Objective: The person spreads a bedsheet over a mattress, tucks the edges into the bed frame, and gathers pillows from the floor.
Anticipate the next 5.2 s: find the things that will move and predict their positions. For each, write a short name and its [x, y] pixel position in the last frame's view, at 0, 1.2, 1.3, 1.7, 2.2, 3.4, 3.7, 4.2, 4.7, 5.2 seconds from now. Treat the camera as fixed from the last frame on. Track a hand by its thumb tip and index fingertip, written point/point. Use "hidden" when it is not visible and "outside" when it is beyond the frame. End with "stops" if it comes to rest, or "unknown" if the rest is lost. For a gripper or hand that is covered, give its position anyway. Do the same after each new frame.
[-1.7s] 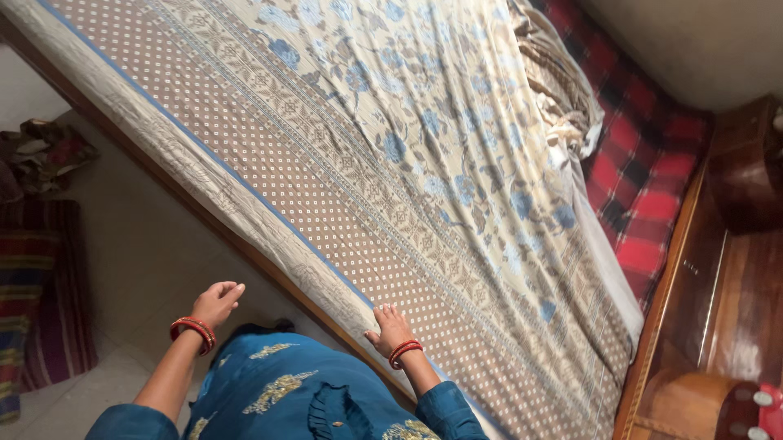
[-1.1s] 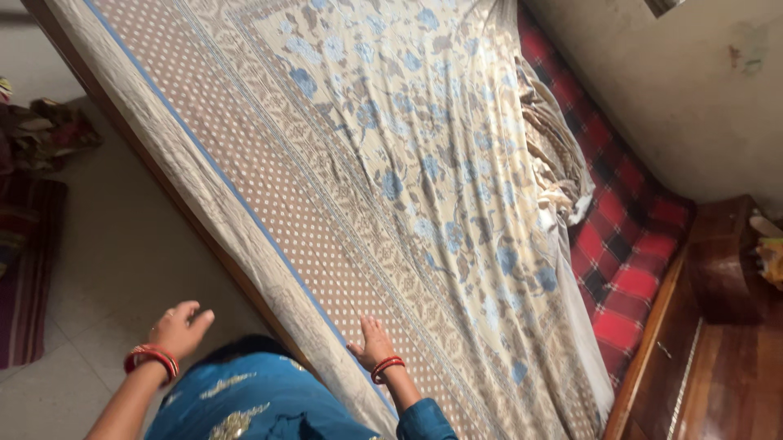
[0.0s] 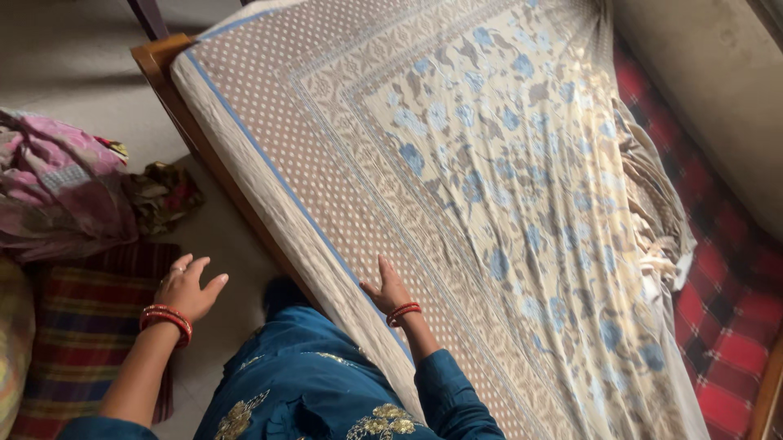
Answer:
left hand: [223, 278]/[204, 258] [217, 116]/[214, 114] [217, 106]/[214, 103] [179, 60]/[176, 59] [178, 43]/[177, 36] outside outside outside outside outside
right hand: [361, 284]/[382, 255] [326, 184]/[349, 182] [317, 175]/[341, 172] [269, 115]/[295, 112] [268, 127]/[297, 120] outside outside outside [349, 4]/[376, 24] [308, 48]/[322, 79]

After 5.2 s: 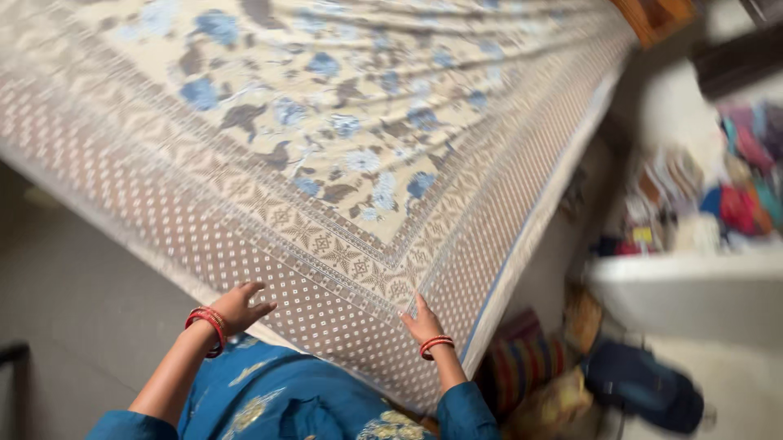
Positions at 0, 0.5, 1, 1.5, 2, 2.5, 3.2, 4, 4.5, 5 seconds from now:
beige and blue floral bedsheet: [349, 104] [349, 104] [349, 104] [319, 248] [316, 258] [321, 255] [325, 254] [342, 247] [357, 250] [376, 245]
left hand: [275, 305]/[262, 284] [236, 274]/[233, 274] [247, 284]/[237, 288] [237, 277]/[221, 298] [250, 282]/[242, 295] [266, 294]/[251, 310] [273, 280]/[258, 299] [255, 284]/[255, 302] [272, 253]/[274, 269] [259, 233]/[293, 240]
right hand: [400, 312]/[419, 288] [364, 338]/[379, 327] [345, 360]/[352, 363] [377, 363]/[368, 380] [383, 367]/[364, 386] [386, 364]/[363, 382] [371, 365]/[358, 378] [396, 340]/[392, 346] [386, 365]/[380, 372] [456, 355]/[436, 344]

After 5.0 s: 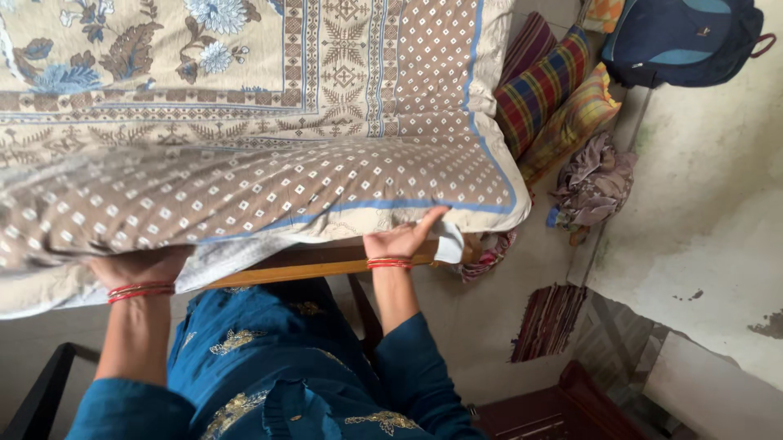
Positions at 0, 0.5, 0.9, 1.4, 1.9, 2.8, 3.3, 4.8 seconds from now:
beige and blue floral bedsheet: [251, 122] [235, 80] [237, 58] [231, 24] [239, 23] [233, 61] [266, 114] [224, 92]
left hand: [56, 233]/[125, 193] [20, 207]/[89, 139] [131, 92]/[198, 101] [133, 36]/[165, 54] [142, 33]/[167, 60] [156, 180]/[178, 164] [196, 234]/[228, 217] [303, 278]/[289, 265]
right hand: [443, 213]/[415, 196] [447, 98]/[399, 125] [376, 69]/[368, 83] [371, 114]/[376, 119] [405, 213]/[413, 216] [504, 155]/[457, 129] [479, 198]/[447, 192] [378, 280]/[382, 252]

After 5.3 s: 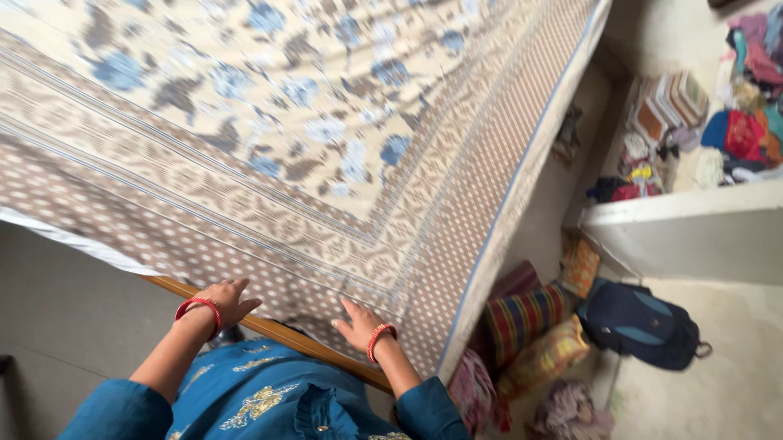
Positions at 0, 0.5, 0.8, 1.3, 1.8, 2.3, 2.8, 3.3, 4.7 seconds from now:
beige and blue floral bedsheet: [294, 116] [294, 116] [294, 116] [294, 116] [294, 116] [294, 116] [294, 116] [57, 41] [6, 52]
left hand: [260, 301]/[245, 281] [106, 280]/[80, 254] [12, 302]/outside outside outside outside outside outside outside
right hand: [335, 323]/[345, 298] [210, 271]/[229, 233] [145, 264]/[162, 228] [53, 199]/[77, 158] outside outside outside outside outside

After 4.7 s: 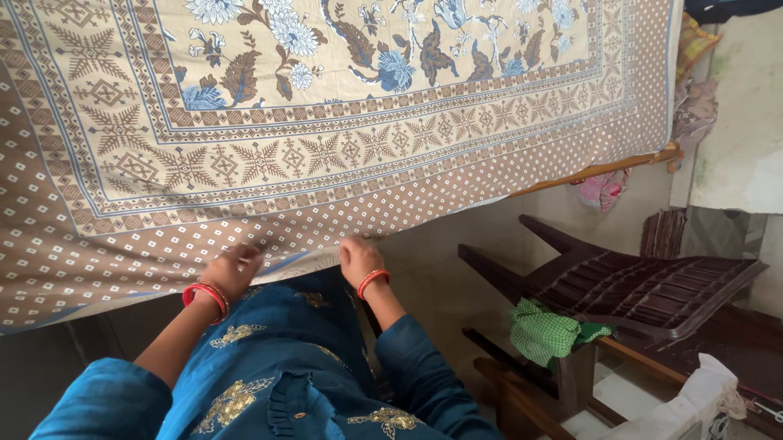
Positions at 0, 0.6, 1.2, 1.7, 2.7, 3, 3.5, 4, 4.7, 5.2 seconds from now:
beige and blue floral bedsheet: [343, 116] [328, 115] [318, 116] [316, 113] [321, 68] [334, 55] [351, 55] [354, 54] outside outside
left hand: [260, 259]/[256, 253] [178, 227]/[186, 238] [103, 226]/[148, 243] [143, 230]/[158, 237] [111, 110]/[127, 117] [121, 61]/[130, 67] [125, 57]/[132, 73] [127, 99]/[134, 112] [104, 139]/[149, 153] outside
right hand: [341, 249]/[343, 248] [356, 210]/[363, 207] [381, 181]/[377, 207] [359, 186]/[363, 207] [401, 143]/[396, 156] [375, 189]/[366, 194] [314, 184]/[315, 181] [288, 214]/[291, 212] [178, 199]/[191, 201] [177, 183]/[202, 191]

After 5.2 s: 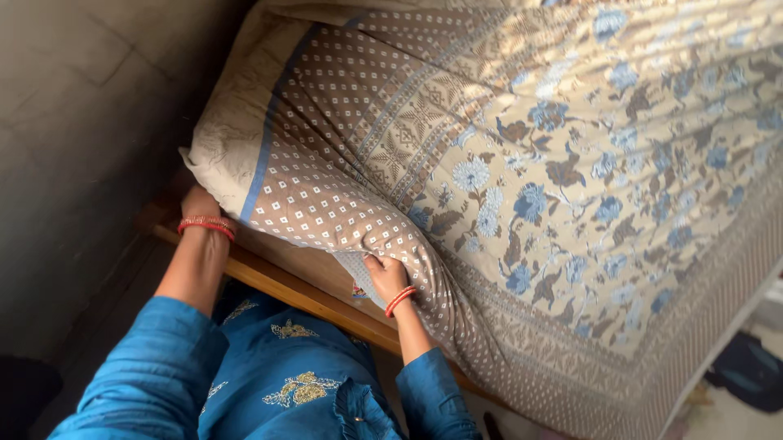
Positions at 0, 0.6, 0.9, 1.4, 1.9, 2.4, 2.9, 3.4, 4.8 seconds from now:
beige and blue floral bedsheet: [520, 189] [467, 208] [469, 229] [462, 257] [447, 261] [465, 271] [474, 264] [497, 263] [542, 307]
left hand: [199, 163]/[221, 166] [237, 152]/[237, 153] [245, 189]/[236, 177] [292, 312]/[298, 288] [273, 311]/[273, 284] [368, 354]/[367, 332] [358, 355]/[368, 327] [400, 350]/[406, 322] [459, 414]/[461, 377]
right hand: [365, 257]/[368, 269] [328, 338]/[341, 321] [354, 347]/[361, 334] [384, 367]/[408, 350] [389, 361]/[406, 348] [432, 387]/[451, 372] [428, 379]/[450, 364] [422, 396]/[435, 388] [509, 417]/[515, 400]

